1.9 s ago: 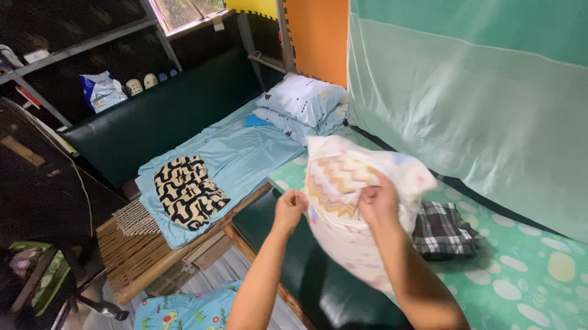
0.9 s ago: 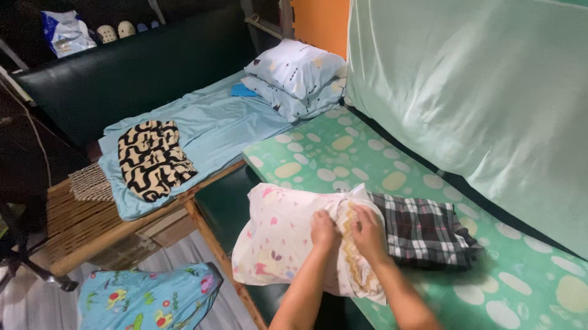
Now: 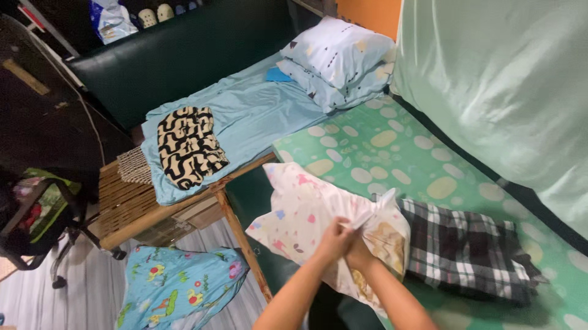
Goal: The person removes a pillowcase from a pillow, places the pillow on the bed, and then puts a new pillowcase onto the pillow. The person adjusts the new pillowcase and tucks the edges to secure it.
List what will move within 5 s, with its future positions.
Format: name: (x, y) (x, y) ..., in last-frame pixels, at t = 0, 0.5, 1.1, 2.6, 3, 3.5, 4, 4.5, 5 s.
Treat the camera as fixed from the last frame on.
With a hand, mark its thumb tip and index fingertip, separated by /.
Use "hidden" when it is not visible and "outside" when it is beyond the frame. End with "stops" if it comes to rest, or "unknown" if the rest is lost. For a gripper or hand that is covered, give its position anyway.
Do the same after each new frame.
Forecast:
pillow in white and pink patterned pillowcase: (326, 234) (320, 227) (310, 229) (303, 203) (322, 234) (338, 267) (338, 271) (341, 272) (332, 279)
left hand: (350, 231)/(349, 226) (343, 219)/(342, 216) (347, 241)/(347, 236) (335, 221)/(341, 208) (345, 261)/(353, 240) (362, 316)/(368, 292) (340, 265)/(342, 230) (320, 240)/(325, 221) (299, 213)/(298, 210)
right hand: (338, 241)/(336, 236) (343, 251)/(351, 223) (339, 230)/(342, 215) (336, 189)/(333, 193) (332, 202)/(336, 208) (346, 201)/(350, 194) (331, 206)/(337, 203) (335, 238)/(338, 233) (324, 227)/(324, 216)

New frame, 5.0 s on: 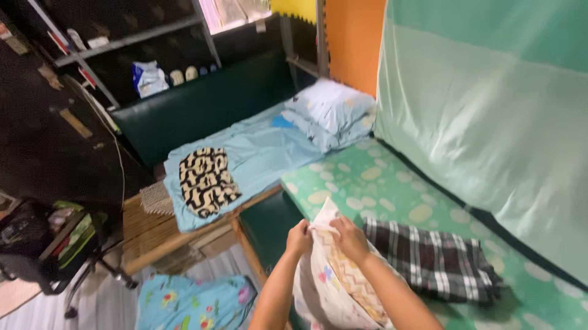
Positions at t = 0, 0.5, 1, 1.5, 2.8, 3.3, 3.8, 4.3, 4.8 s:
pillow in white and pink patterned pillowcase: (338, 277) (324, 266) (326, 287) (333, 294) (342, 305) (345, 308) (341, 306) (339, 306) (336, 306)
left hand: (310, 228)/(310, 226) (314, 230)/(312, 231) (313, 250)/(307, 253) (319, 263)/(316, 250) (335, 273)/(325, 274) (330, 272)/(327, 268) (335, 277)/(332, 270) (330, 273)/(327, 269) (322, 271)/(321, 270)
right hand: (331, 233)/(330, 225) (313, 230)/(319, 225) (311, 242)/(314, 243) (322, 252)/(324, 256) (337, 264)/(337, 267) (340, 272)/(341, 272) (337, 269)/(339, 271) (332, 266)/(334, 268) (330, 269)/(330, 268)

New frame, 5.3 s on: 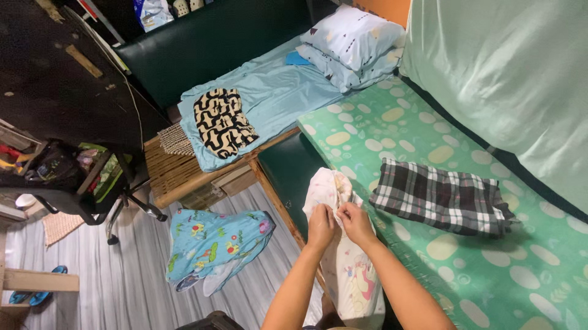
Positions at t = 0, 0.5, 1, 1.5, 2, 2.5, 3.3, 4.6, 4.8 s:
pillow in white and pink patterned pillowcase: (345, 246) (348, 247) (344, 247) (347, 249) (344, 243) (339, 240) (340, 239) stops
left hand: (331, 211)/(329, 210) (336, 222)/(337, 217) (333, 217)/(332, 216) (334, 220)/(333, 220) (331, 208)/(331, 207) stops
right hand: (338, 212)/(341, 212) (343, 216)/(344, 218) (343, 214)/(340, 216) (341, 211)/(339, 213) (340, 207)/(335, 200) (337, 219)/(332, 198) (338, 217)/(338, 214) (337, 205)/(338, 207) (336, 206)/(336, 208)

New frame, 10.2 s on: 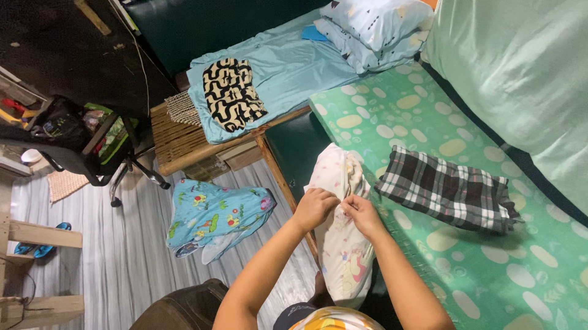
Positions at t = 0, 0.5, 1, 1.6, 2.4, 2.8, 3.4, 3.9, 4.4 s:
pillow in white and pink patterned pillowcase: (342, 225) (342, 225) (341, 225) (343, 226) (341, 227) (343, 211) (339, 214) (335, 219) (332, 221)
left hand: (334, 208)/(337, 203) (337, 211)/(337, 208) (331, 201)/(330, 198) (335, 213)/(332, 206) (335, 225)/(324, 210) (345, 212)/(332, 213) (334, 219)/(323, 219) (323, 226)/(319, 228) (306, 224)/(299, 221)
right hand: (342, 205)/(343, 207) (343, 208)/(343, 209) (342, 205)/(342, 207) (346, 205)/(345, 205) (358, 191)/(360, 193) (354, 195)/(357, 195) (343, 201)/(345, 201) (359, 190)/(361, 191) (372, 187)/(375, 187)

